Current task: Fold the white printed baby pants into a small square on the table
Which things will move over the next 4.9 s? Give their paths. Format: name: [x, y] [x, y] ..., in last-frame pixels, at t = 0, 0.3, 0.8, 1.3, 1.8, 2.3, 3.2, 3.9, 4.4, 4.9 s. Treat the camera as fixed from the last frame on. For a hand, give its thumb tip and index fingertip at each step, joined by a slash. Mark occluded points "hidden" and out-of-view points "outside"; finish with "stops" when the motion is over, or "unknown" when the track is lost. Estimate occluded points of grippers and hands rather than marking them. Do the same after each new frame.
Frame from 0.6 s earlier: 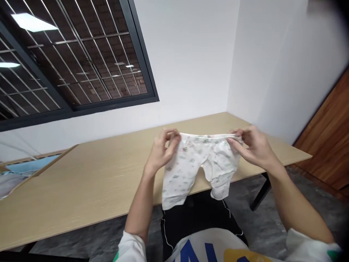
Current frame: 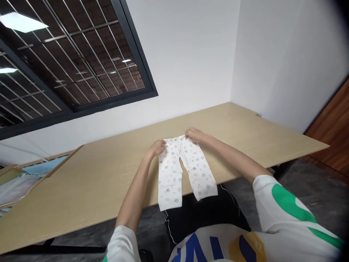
white printed baby pants: [183, 159] [182, 156] [180, 157] [177, 160] [169, 168] [167, 164] [170, 166] [176, 162] [178, 173] [179, 165]
left hand: [167, 146]/[166, 144] [172, 147]/[169, 144] [216, 176]/[208, 178] [193, 172]/[194, 179] [156, 189]/[158, 196] [178, 196]/[172, 186] [179, 197]/[175, 189] [178, 198]/[180, 187] [172, 201]/[172, 194] [187, 185]/[183, 175]
right hand: [192, 138]/[186, 139] [190, 139]/[186, 140] [190, 138]/[187, 135] [185, 134]/[185, 131] [166, 141]/[166, 137] [149, 171]/[146, 163] [167, 150]/[166, 143] [180, 183]/[177, 179] [189, 197]/[188, 199] [177, 151]/[176, 151]

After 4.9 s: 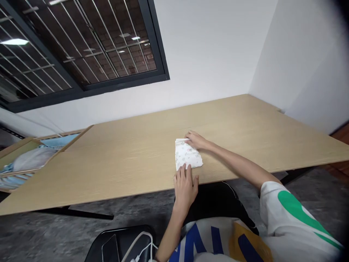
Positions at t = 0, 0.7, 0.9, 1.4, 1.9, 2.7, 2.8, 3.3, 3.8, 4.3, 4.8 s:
white printed baby pants: [187, 154] [187, 154] [187, 154] [188, 155] [188, 164] [190, 160] [191, 159] [189, 159] [192, 160] [190, 153] [190, 157]
left hand: [195, 176]/[190, 165] [198, 179]/[191, 172] [197, 178]/[191, 168] [197, 178]/[191, 167] [198, 188]/[192, 181] [182, 167]/[177, 161] [181, 166]/[177, 159] [181, 168]/[188, 157] [192, 172]/[185, 158] [183, 162]/[177, 155] [191, 172]/[187, 163]
right hand: [186, 140]/[185, 140] [179, 171]/[171, 165] [178, 164]/[172, 157] [178, 152]/[173, 145] [204, 192]/[194, 171] [200, 152]/[202, 157] [198, 150]/[200, 155] [190, 164]/[186, 155] [202, 166]/[193, 153] [194, 145]/[194, 137] [187, 145]/[185, 135]

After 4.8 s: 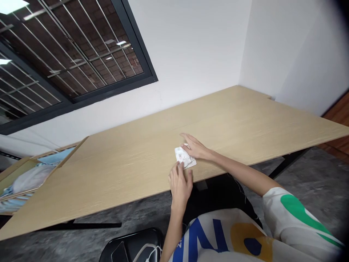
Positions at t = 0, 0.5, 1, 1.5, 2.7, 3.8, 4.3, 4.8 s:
white printed baby pants: [185, 156] [184, 156] [186, 157] [195, 160] [248, 175] [186, 151] [186, 149] [183, 147]
left hand: [188, 171]/[183, 163] [195, 174]/[190, 169] [185, 168]/[183, 164] [193, 169]/[191, 171] [230, 163]/[237, 162] [166, 140]/[168, 136] [188, 141]/[185, 138] [212, 164]/[210, 169]
right hand: [181, 145]/[179, 135] [182, 169]/[175, 163] [186, 154]/[181, 145] [196, 155]/[194, 152] [258, 171]/[255, 152] [194, 130]/[190, 131] [192, 127]/[189, 124] [190, 125]/[190, 122]

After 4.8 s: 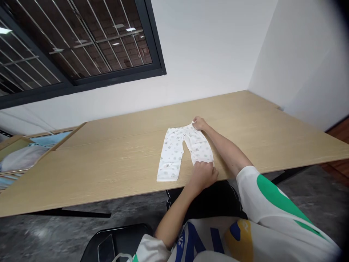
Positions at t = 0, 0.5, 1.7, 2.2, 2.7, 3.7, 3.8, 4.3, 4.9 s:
white printed baby pants: [184, 147] [174, 154] [172, 153] [173, 154] [173, 158] [175, 153] stops
left hand: [213, 169]/[210, 173] [166, 173]/[167, 181] [178, 187]/[176, 179] [179, 189]/[177, 180] [171, 191]/[176, 182] [183, 172]/[178, 163] [184, 172]/[179, 163] [191, 176]/[180, 167] [191, 176]/[182, 164]
right hand: [194, 125]/[194, 122] [174, 124]/[175, 119] [164, 169]/[157, 161] [168, 140]/[166, 134] [169, 143]/[165, 139] [178, 138]/[173, 138] [178, 138]/[174, 138] [165, 177]/[158, 172] [170, 151]/[165, 144]

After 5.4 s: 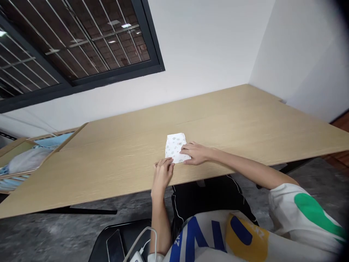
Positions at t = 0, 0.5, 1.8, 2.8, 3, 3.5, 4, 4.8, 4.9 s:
white printed baby pants: [177, 148] [184, 160] [190, 156] [186, 152] [189, 147] [188, 146] [189, 146] [222, 162] [244, 172]
left hand: [172, 163]/[174, 161] [179, 175]/[178, 170] [192, 166]/[189, 153] [181, 158]/[178, 156] [186, 156]/[180, 151] [199, 161]/[193, 153] [199, 161]/[193, 151] [223, 179]/[218, 168] [246, 198]/[241, 179]
right hand: [183, 163]/[179, 154] [196, 169]/[194, 172] [193, 165]/[186, 153] [195, 146]/[192, 138] [190, 137]/[188, 127] [182, 148]/[176, 142] [187, 145]/[182, 139] [225, 154]/[225, 154] [243, 160]/[244, 161]

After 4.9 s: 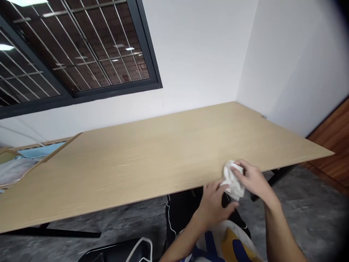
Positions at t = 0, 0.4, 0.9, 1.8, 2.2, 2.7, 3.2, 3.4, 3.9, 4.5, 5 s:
white printed baby pants: [233, 180] [269, 195] [254, 182] [185, 153] [185, 156] [186, 154] [184, 153] [184, 152] [175, 159] [172, 161] [172, 158]
left hand: [237, 206]/[231, 187] [274, 214]/[268, 194] [247, 185]/[250, 182] [159, 141]/[164, 134] [170, 147]/[171, 138] [180, 145]/[179, 144] [211, 175]/[209, 178] [209, 173]/[208, 177] [170, 176]/[172, 183] [159, 185]/[161, 191] [183, 192]/[178, 183]
right hand: [232, 169]/[233, 170] [263, 173]/[264, 176] [248, 187]/[249, 166] [200, 134]/[193, 133] [193, 136]/[189, 137] [194, 134]/[191, 132] [193, 133]/[194, 132] [192, 132]/[192, 130] [174, 130]/[174, 126] [163, 137]/[164, 133] [155, 185]/[146, 180]

